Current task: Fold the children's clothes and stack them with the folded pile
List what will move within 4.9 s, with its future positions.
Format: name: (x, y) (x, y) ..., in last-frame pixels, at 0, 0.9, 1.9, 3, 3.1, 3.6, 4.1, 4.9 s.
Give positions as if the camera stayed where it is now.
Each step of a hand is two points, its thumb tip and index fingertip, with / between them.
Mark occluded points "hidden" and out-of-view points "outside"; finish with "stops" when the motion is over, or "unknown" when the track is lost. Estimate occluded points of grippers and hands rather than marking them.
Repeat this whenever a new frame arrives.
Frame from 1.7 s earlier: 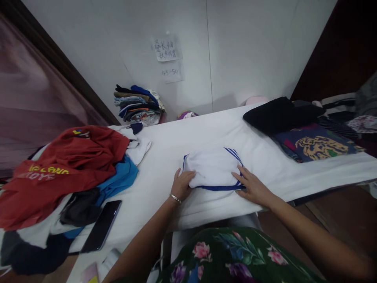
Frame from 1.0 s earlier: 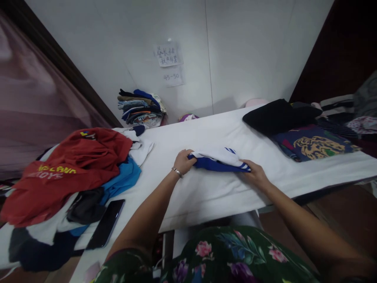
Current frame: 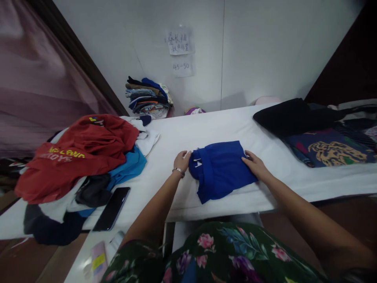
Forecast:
blue and white folded outfit: (223, 169) (221, 166) (221, 165) (221, 161) (221, 160) (221, 161) (222, 159) (220, 162)
left hand: (191, 153)/(191, 155) (202, 160)/(205, 156) (203, 182)/(196, 164) (197, 157)/(197, 162) (195, 156)/(197, 162) (202, 168)/(198, 162) (199, 165)/(198, 157) unknown
right hand: (242, 158)/(244, 150) (239, 173)/(230, 164) (223, 166)/(218, 164) (218, 172)/(211, 163) (220, 167)/(215, 156) (209, 185)/(205, 169) (216, 179)/(212, 168) (236, 155)/(237, 149)

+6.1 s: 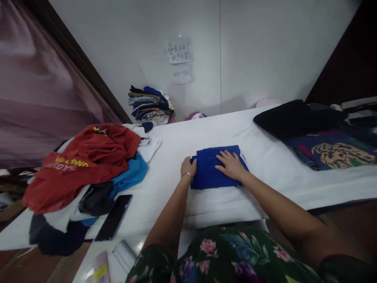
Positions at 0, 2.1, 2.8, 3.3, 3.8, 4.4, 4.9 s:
blue and white folded outfit: (217, 167) (221, 168) (216, 168) (214, 167) (225, 168) stops
left hand: (195, 160)/(191, 157) (202, 162)/(204, 156) (200, 161)/(202, 155) (200, 160)/(202, 155) (207, 166)/(206, 160) (207, 168)/(207, 162) (206, 168)/(207, 163)
right hand: (217, 166)/(217, 155) (245, 165)/(239, 166) (242, 171)/(235, 168) (229, 170)/(227, 165) (238, 169)/(238, 165) (231, 170)/(232, 167) (229, 167)/(228, 164)

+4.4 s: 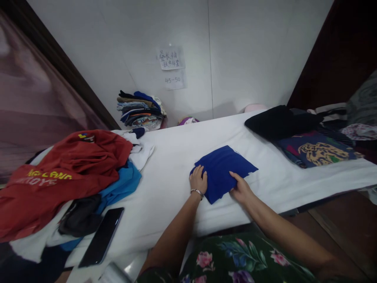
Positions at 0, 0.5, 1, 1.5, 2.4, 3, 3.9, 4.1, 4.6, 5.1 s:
blue and white folded outfit: (222, 171) (221, 170) (223, 168) (247, 159) (229, 173) (217, 182) (206, 177) stops
left hand: (205, 172)/(204, 167) (204, 172)/(204, 167) (199, 170)/(199, 166) (199, 170)/(201, 168) (201, 159)/(201, 156) (198, 165)/(197, 165) (185, 171)/(183, 177) stops
right hand: (229, 173)/(229, 170) (226, 170)/(225, 167) (230, 169)/(229, 167) (256, 161)/(254, 158) unknown

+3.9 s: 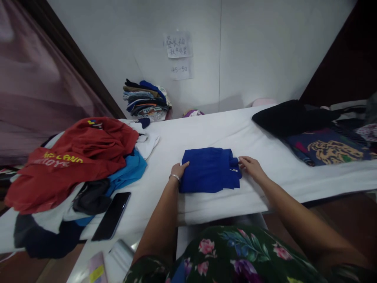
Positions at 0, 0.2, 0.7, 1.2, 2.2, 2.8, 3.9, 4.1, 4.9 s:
blue and white folded outfit: (209, 169) (209, 170) (208, 169) (209, 170) (209, 170) (209, 169) (215, 178) (215, 180) (270, 154)
left hand: (189, 162)/(187, 167) (189, 162)/(187, 167) (189, 162)/(187, 167) (189, 162)/(187, 167) (189, 162)/(187, 167) (190, 163)/(188, 167) (199, 181)/(196, 175) (202, 187)/(194, 178) (225, 191)/(221, 187)
right hand: (239, 158)/(237, 159) (239, 158)/(236, 160) (230, 160)/(233, 164) (232, 165)/(235, 169) (227, 168)/(227, 163) (206, 166)/(211, 159) (226, 176)/(214, 175) (221, 179)/(215, 178) (287, 158)/(280, 156)

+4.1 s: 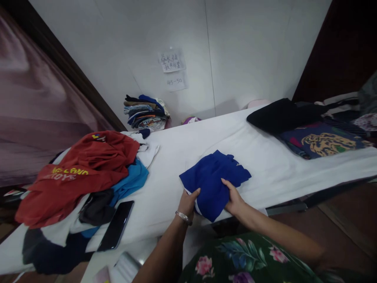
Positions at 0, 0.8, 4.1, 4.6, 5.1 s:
blue and white folded outfit: (214, 181) (262, 151) hidden hidden hidden
red button-up jacket: (80, 172) (80, 172) (80, 171) (84, 171) (57, 156)
left hand: (201, 188)/(194, 180) (224, 190)/(221, 187) (113, 172)/(99, 174) (104, 170)/(98, 171) (89, 99)/(88, 103)
right hand: (220, 179)/(214, 179) (279, 153)/(273, 151) (219, 192)/(212, 188) (215, 193)/(208, 188) (213, 190)/(206, 187)

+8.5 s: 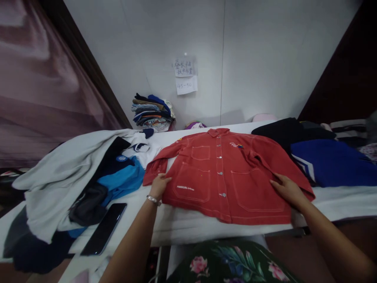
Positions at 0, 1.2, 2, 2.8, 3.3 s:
red button-up jacket: (223, 175) (217, 177) (216, 176) stops
left hand: (172, 177)/(170, 176) (161, 194)/(159, 197) (158, 197)/(156, 197) (224, 189)/(223, 188) (227, 188)/(221, 196)
right hand: (270, 180)/(271, 174) (273, 193)/(269, 187) unknown

